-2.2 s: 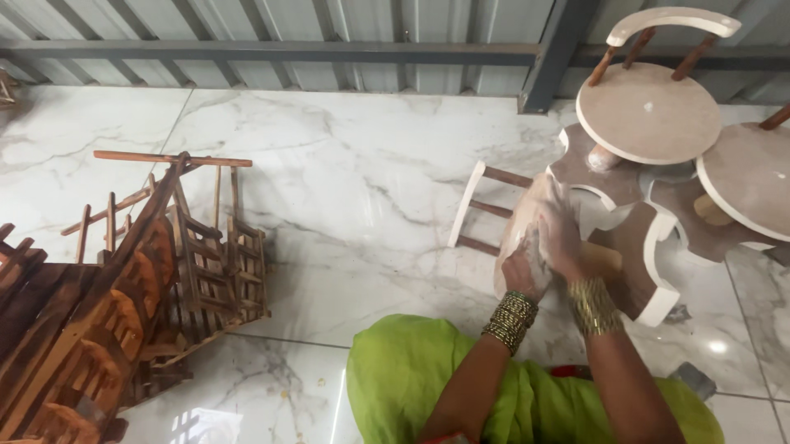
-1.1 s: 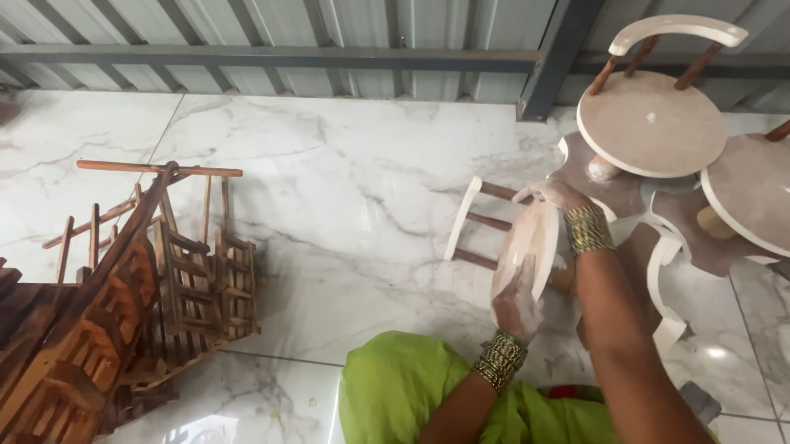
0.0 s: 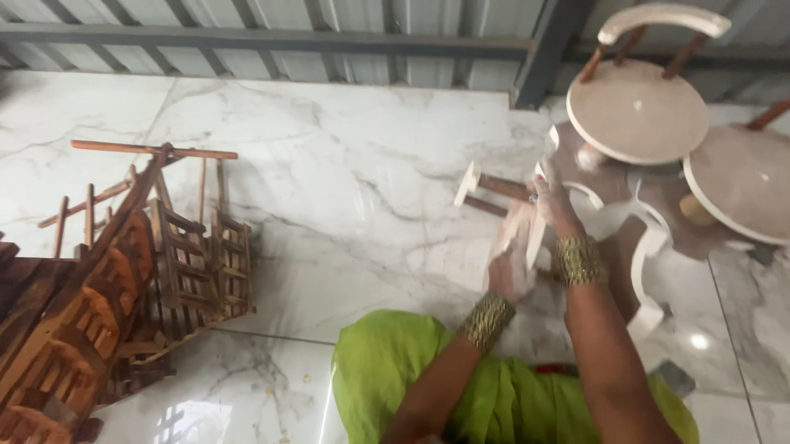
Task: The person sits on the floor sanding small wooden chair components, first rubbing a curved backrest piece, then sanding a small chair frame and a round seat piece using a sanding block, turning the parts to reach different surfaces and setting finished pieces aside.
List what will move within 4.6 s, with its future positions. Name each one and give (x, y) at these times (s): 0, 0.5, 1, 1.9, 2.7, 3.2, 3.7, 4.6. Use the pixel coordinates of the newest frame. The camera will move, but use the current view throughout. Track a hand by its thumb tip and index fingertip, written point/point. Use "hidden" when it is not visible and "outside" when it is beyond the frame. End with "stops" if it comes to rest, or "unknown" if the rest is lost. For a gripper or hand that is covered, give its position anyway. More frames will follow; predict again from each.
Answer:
small wooden pedestal chair with round seat: (553, 239) (556, 260) (550, 253) (556, 252) (554, 257) (555, 251) (566, 258) (558, 255)
left hand: (533, 263)/(521, 217) (539, 257)/(529, 219) (528, 270)/(519, 229) (527, 278)/(522, 241) (528, 276)/(524, 245) (529, 264)/(528, 250) (533, 263)/(535, 240) (515, 287)/(496, 288)
right hand: (529, 166)/(533, 145) (528, 212)/(532, 178) (521, 194)/(530, 164) (544, 177)/(535, 167) (536, 171)/(537, 151) (541, 179)/(555, 154) (542, 216)/(558, 185) (564, 177)/(561, 161)

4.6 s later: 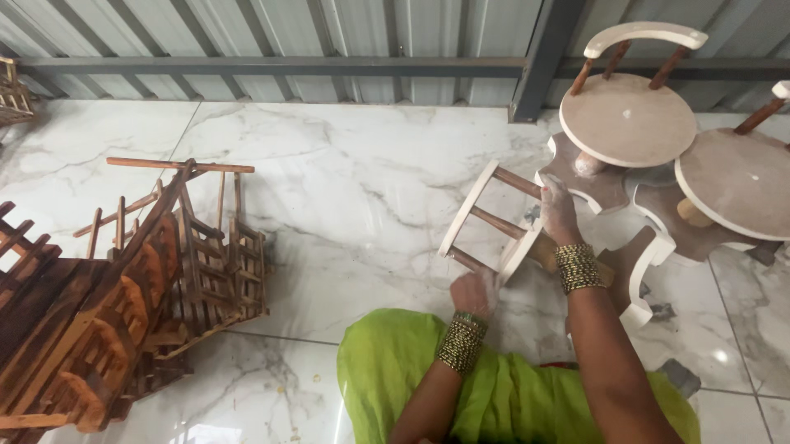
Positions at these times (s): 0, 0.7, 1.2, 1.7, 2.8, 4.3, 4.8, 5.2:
small wooden pedestal chair with round seat: (541, 247) (540, 245) (549, 254) (546, 248) (540, 247) (551, 252) (568, 242) (580, 249)
left hand: (504, 279)/(488, 282) (526, 259)/(518, 231) (536, 238)/(537, 206) (535, 238)/(528, 216) (528, 249)/(521, 228) (531, 256)/(521, 234) (550, 239)/(540, 234) (558, 245)/(548, 234)
right hand: (540, 174)/(538, 161) (537, 164)/(543, 147) (580, 179)/(568, 190) (531, 178)/(529, 166) (514, 182)/(528, 152) (554, 164)/(558, 157) (673, 277)/(678, 272) (679, 284)/(701, 270)

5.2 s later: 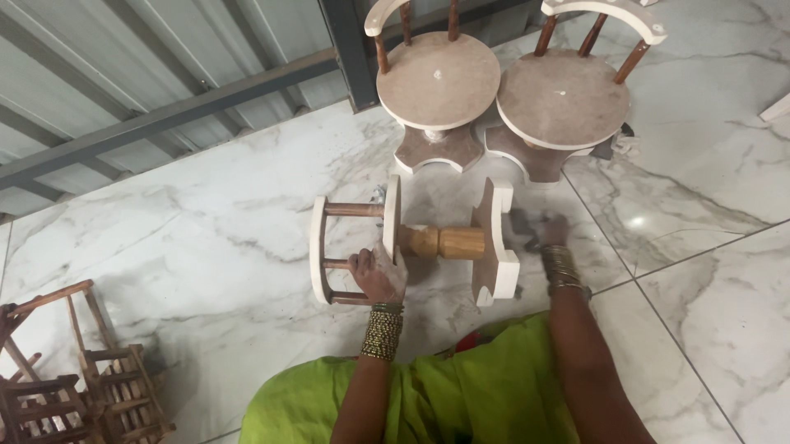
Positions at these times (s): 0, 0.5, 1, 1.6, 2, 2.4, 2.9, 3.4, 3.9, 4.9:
small wooden pedestal chair with round seat: (415, 242) (406, 255) (407, 245) (411, 247) (409, 255) (400, 254) (400, 253) (402, 254) (401, 252) (399, 249)
crumpled grey sandpaper scrap: (534, 243) (534, 243) (534, 243) (554, 246) (547, 204) (394, 197) (380, 192) (379, 182) (378, 173) hidden
flat grey sandpaper piece: (522, 223) (509, 169) (517, 239) stops
left hand: (394, 246)/(380, 240) (388, 257)/(377, 251) (389, 248)/(377, 244) (392, 250)/(381, 250) (391, 255)/(379, 253) (382, 251)/(368, 234) (382, 248)/(368, 241) (383, 254)/(375, 249) (386, 256)/(370, 234) (388, 262)/(366, 241)
right hand: (520, 227)/(533, 206) (514, 185)/(511, 153) (531, 248)/(544, 227) (529, 243)/(557, 241) (537, 211)/(541, 199) (384, 215)/(369, 201) (353, 185)/(356, 184) (334, 210)/(337, 180) (343, 175)/(341, 151) (358, 213)/(357, 179)

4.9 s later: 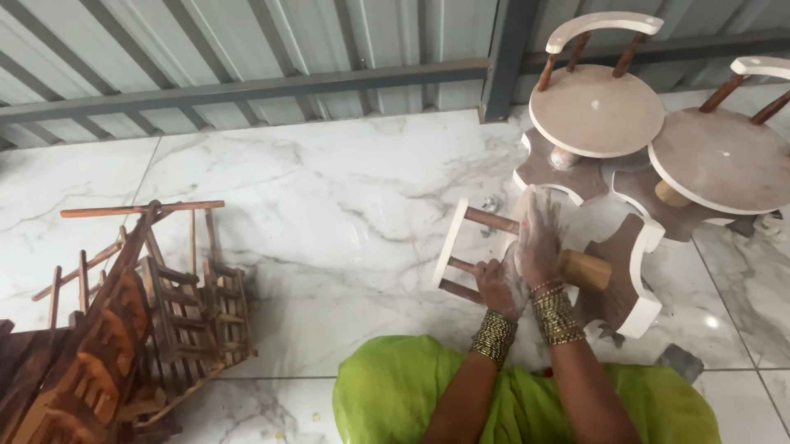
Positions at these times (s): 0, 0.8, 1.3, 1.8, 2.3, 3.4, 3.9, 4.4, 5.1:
small wooden pedestal chair with round seat: (543, 261) (555, 279) (551, 274) (546, 269) (555, 284) stops
crumpled grey sandpaper scrap: hidden hidden (539, 201) (550, 200) (686, 303) hidden hidden hidden hidden
left hand: (525, 271)/(513, 244) (523, 300)/(496, 279) (524, 290)/(507, 261) (531, 289)/(509, 258) (532, 297)/(507, 280) (525, 299)/(509, 279) (529, 297)/(511, 274) (521, 293)/(494, 269) (528, 295)/(513, 273)
right hand: (525, 214)/(536, 183) (528, 213)/(545, 180) (523, 206)/(532, 190) (537, 189)/(533, 189) (693, 272)/(672, 272) (671, 306)/(650, 297) (671, 305)/(652, 296) (662, 300)/(648, 291) (659, 280)/(675, 261)

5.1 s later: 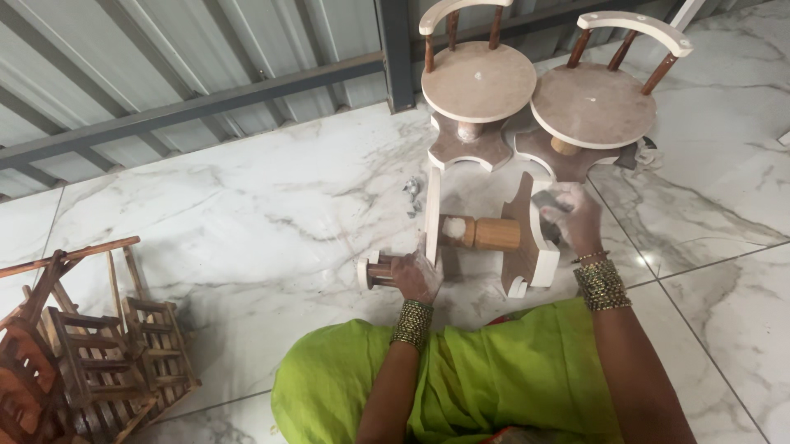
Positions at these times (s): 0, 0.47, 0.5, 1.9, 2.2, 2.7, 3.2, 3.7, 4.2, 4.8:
small wooden pedestal chair with round seat: (459, 232) (459, 230) (460, 230) (457, 225) (426, 215) (413, 213) (414, 211) stops
small folded grey sandpaper piece: (547, 201) (535, 201) (535, 205) hidden hidden (494, 195) (488, 235) (489, 191) (480, 250) (484, 205)
left hand: (439, 251)/(422, 234) (442, 251)/(422, 227) (442, 252)/(423, 226) (437, 235)/(423, 210) (398, 212)/(374, 186) (494, 252)/(465, 225) (487, 248)/(469, 226) (486, 248)/(470, 222) stops
right hand: (544, 210)/(553, 190) (535, 202)/(531, 200) (535, 206)/(531, 204) (554, 216)/(546, 212) (498, 223)/(493, 217) (501, 200)/(496, 191) (490, 236)/(486, 235) (495, 199)/(488, 191) (488, 246)/(484, 240) (493, 211)/(482, 202)

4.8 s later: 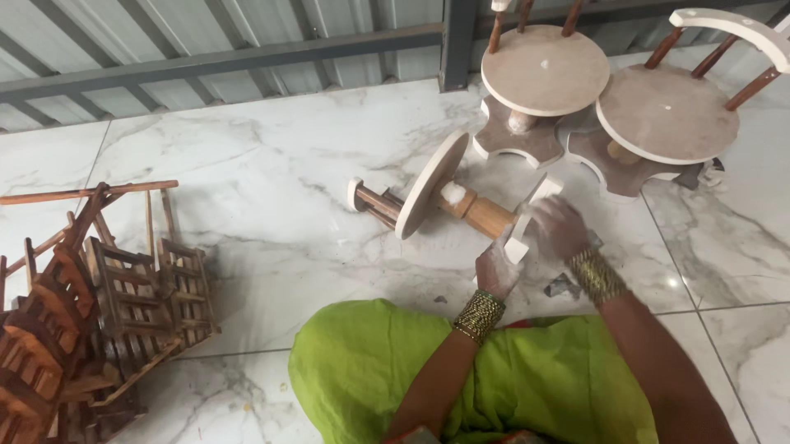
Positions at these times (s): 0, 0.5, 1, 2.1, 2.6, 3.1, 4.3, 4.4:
small wooden pedestal chair with round seat: (452, 199) (452, 198) (452, 199) (454, 199) (450, 203) (428, 212) stops
small folded grey sandpaper piece: (527, 210) (522, 223) (540, 204) hidden (589, 184) (525, 193) (492, 237) (496, 224)
left hand: (522, 257)/(509, 221) (525, 252)/(509, 221) (522, 256)/(509, 224) (521, 255)/(511, 223) (518, 254)/(502, 231) (513, 291)/(474, 237) (504, 223)/(490, 182) (513, 221)/(491, 182)
right hand: (536, 217)/(526, 206) (535, 226)/(526, 218) (553, 208)/(546, 199) (550, 207)/(537, 201) (574, 196)/(574, 196) (520, 185)/(513, 178) (502, 241)/(496, 233) (509, 220)/(504, 210)

